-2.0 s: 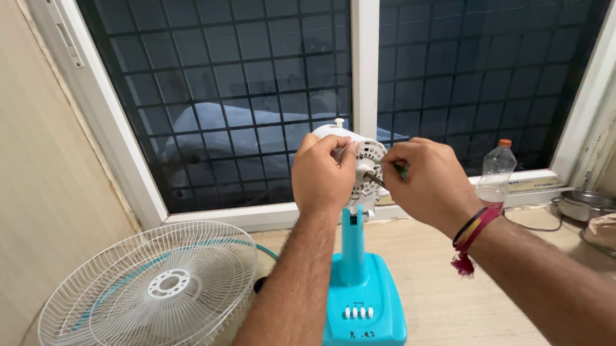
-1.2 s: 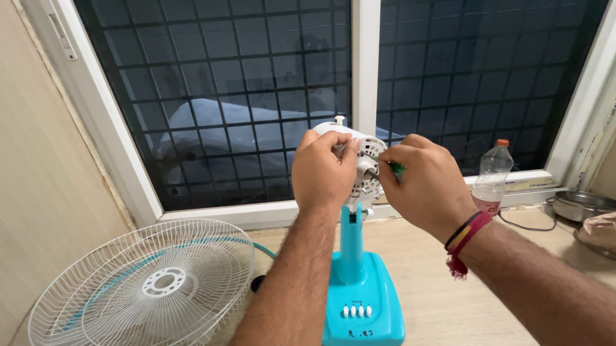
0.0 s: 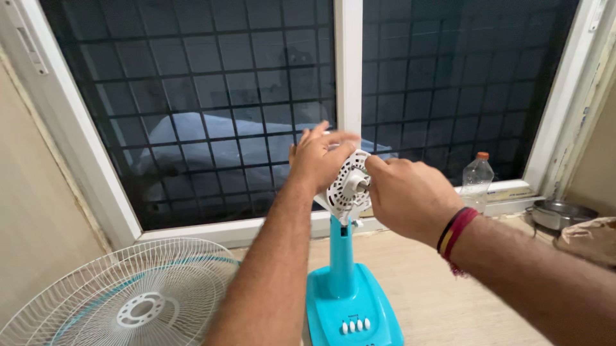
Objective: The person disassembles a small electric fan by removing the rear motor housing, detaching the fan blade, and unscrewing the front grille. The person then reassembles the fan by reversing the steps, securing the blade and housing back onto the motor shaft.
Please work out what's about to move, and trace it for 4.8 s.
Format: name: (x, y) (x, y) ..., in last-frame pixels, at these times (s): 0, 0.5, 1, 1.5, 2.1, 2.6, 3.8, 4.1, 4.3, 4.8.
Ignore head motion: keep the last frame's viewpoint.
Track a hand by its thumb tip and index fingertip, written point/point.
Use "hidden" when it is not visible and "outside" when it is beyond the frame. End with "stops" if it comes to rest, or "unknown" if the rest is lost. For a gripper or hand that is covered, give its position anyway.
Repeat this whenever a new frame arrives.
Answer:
left hand: (352, 146)/(355, 138) (347, 146)/(360, 155) (350, 145)/(361, 155) (349, 146)/(360, 156) (347, 145)/(358, 157) (345, 147)/(357, 157) (356, 149)/(355, 153) (356, 150)/(357, 153) (358, 165)/(360, 147) (350, 147)/(356, 142)
right hand: (374, 182)/(380, 180) (376, 170)/(381, 185) (387, 183)/(389, 176) (376, 175)/(385, 185) (369, 170)/(374, 180) (375, 173)/(380, 173) (370, 172)/(371, 177) (378, 179)/(384, 185) (373, 170)/(378, 179) (361, 182)/(359, 201)

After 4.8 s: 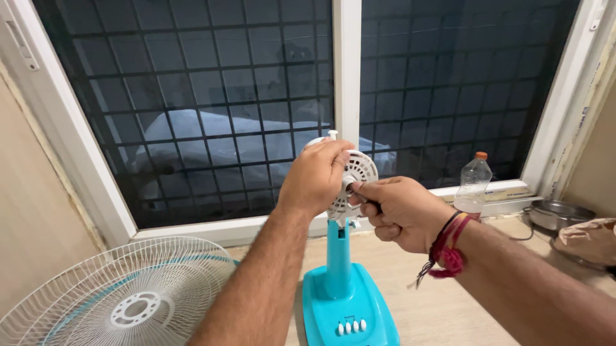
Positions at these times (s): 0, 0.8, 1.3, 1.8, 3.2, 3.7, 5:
turquoise table fan body with white motor: (338, 242) (337, 246) (339, 243) (338, 245) (345, 235) (353, 230) (353, 230)
green-handled screwdriver: (372, 200) (365, 185) (367, 182) (376, 164) (456, 315) stops
left hand: (346, 149)/(353, 143) (339, 225)/(361, 151) (342, 223)/(341, 148) (345, 220)/(349, 149) (366, 332)/(333, 300) outside/(226, 339) outside/(210, 337)
right hand: (358, 185)/(355, 203) (356, 192)/(363, 214) (358, 187)/(373, 208) (375, 171)/(382, 181) (404, 320)/(398, 304) outside/(291, 337) outside

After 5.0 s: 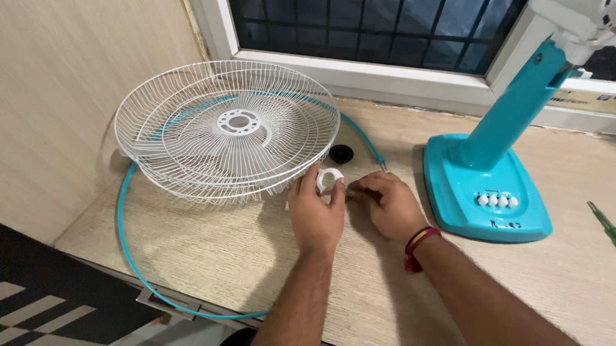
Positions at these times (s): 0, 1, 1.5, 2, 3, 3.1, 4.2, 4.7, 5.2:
turquoise table fan body with white motor: (520, 104) (520, 104) (520, 104) (520, 104) (512, 106) (514, 109) (489, 107) (497, 112) (483, 131)
white plastic lock nut: (329, 180) (348, 197) (346, 196) hidden hidden hidden hidden hidden hidden
small metal screw: (349, 192) (364, 193) (371, 193) (431, 159) outside hidden hidden hidden hidden
left hand: (342, 180)/(317, 162) (361, 204)/(345, 186) (364, 200)/(343, 177) (400, 188)/(410, 164) outside outside outside outside outside
right hand: (362, 196)/(352, 187) (379, 192)/(374, 189) (384, 195)/(377, 188) (497, 172)/(495, 169) outside outside (606, 44)/outside outside outside

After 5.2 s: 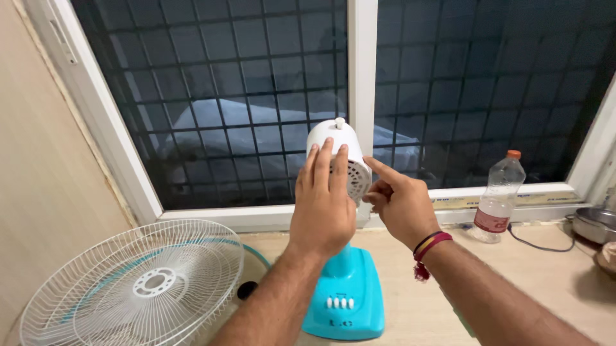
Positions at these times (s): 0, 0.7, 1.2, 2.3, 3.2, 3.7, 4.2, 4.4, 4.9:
turquoise table fan body with white motor: (340, 253) (340, 229) (341, 243) (343, 232) (341, 233) (345, 234) (348, 233) (349, 235) (352, 236)
small metal screw: hidden (359, 198) hidden hidden (381, 174) (362, 129) (341, 136) hidden hidden
left hand: (342, 196)/(342, 146) (322, 202)/(305, 146) (362, 216)/(350, 153) (373, 176)/(362, 134) (347, 200)/(338, 129) (336, 192)/(324, 130) (339, 210)/(332, 126) (336, 209)/(333, 132) (340, 200)/(339, 130)
right hand: (372, 195)/(367, 161) (367, 196)/(365, 193) (342, 267)/(357, 243) (330, 247)/(348, 241) (398, 167)/(402, 166) (377, 131)/(369, 131) (352, 127)/(345, 127) (369, 135)/(359, 154) (348, 170)/(362, 183)

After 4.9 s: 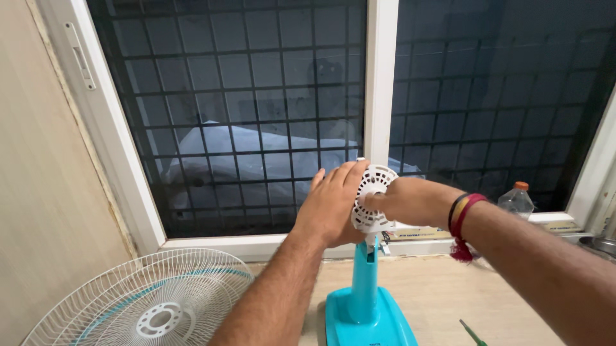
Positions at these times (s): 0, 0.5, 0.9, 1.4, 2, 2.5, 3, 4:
left hand: (363, 230)/(364, 161) (365, 243)/(370, 161) (357, 244)/(370, 163) (351, 243)/(374, 165) (356, 242)/(369, 165) (355, 243)/(370, 164) (366, 246)/(363, 166) (363, 247)/(356, 167)
right hand: (372, 200)/(384, 212) (388, 209)/(386, 211) (394, 212)/(390, 205) (394, 216)/(394, 211) (383, 206)/(391, 217) (384, 207)/(389, 215) (386, 220)/(388, 217) (409, 186)/(401, 187)

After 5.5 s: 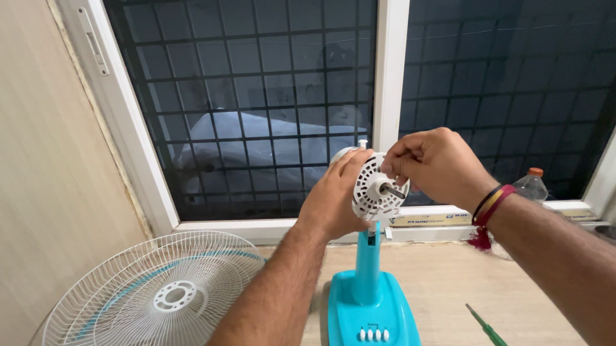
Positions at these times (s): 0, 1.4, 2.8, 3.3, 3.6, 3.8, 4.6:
small metal screw: (379, 169) (398, 172) (387, 192) (385, 207) (399, 207) (402, 199) (369, 185)
right hand: (389, 164)/(387, 165) (406, 174)/(400, 177) (393, 191)/(398, 201) (393, 201)/(390, 214) (408, 200)/(403, 211) (411, 195)/(404, 203) (373, 184)/(379, 181)

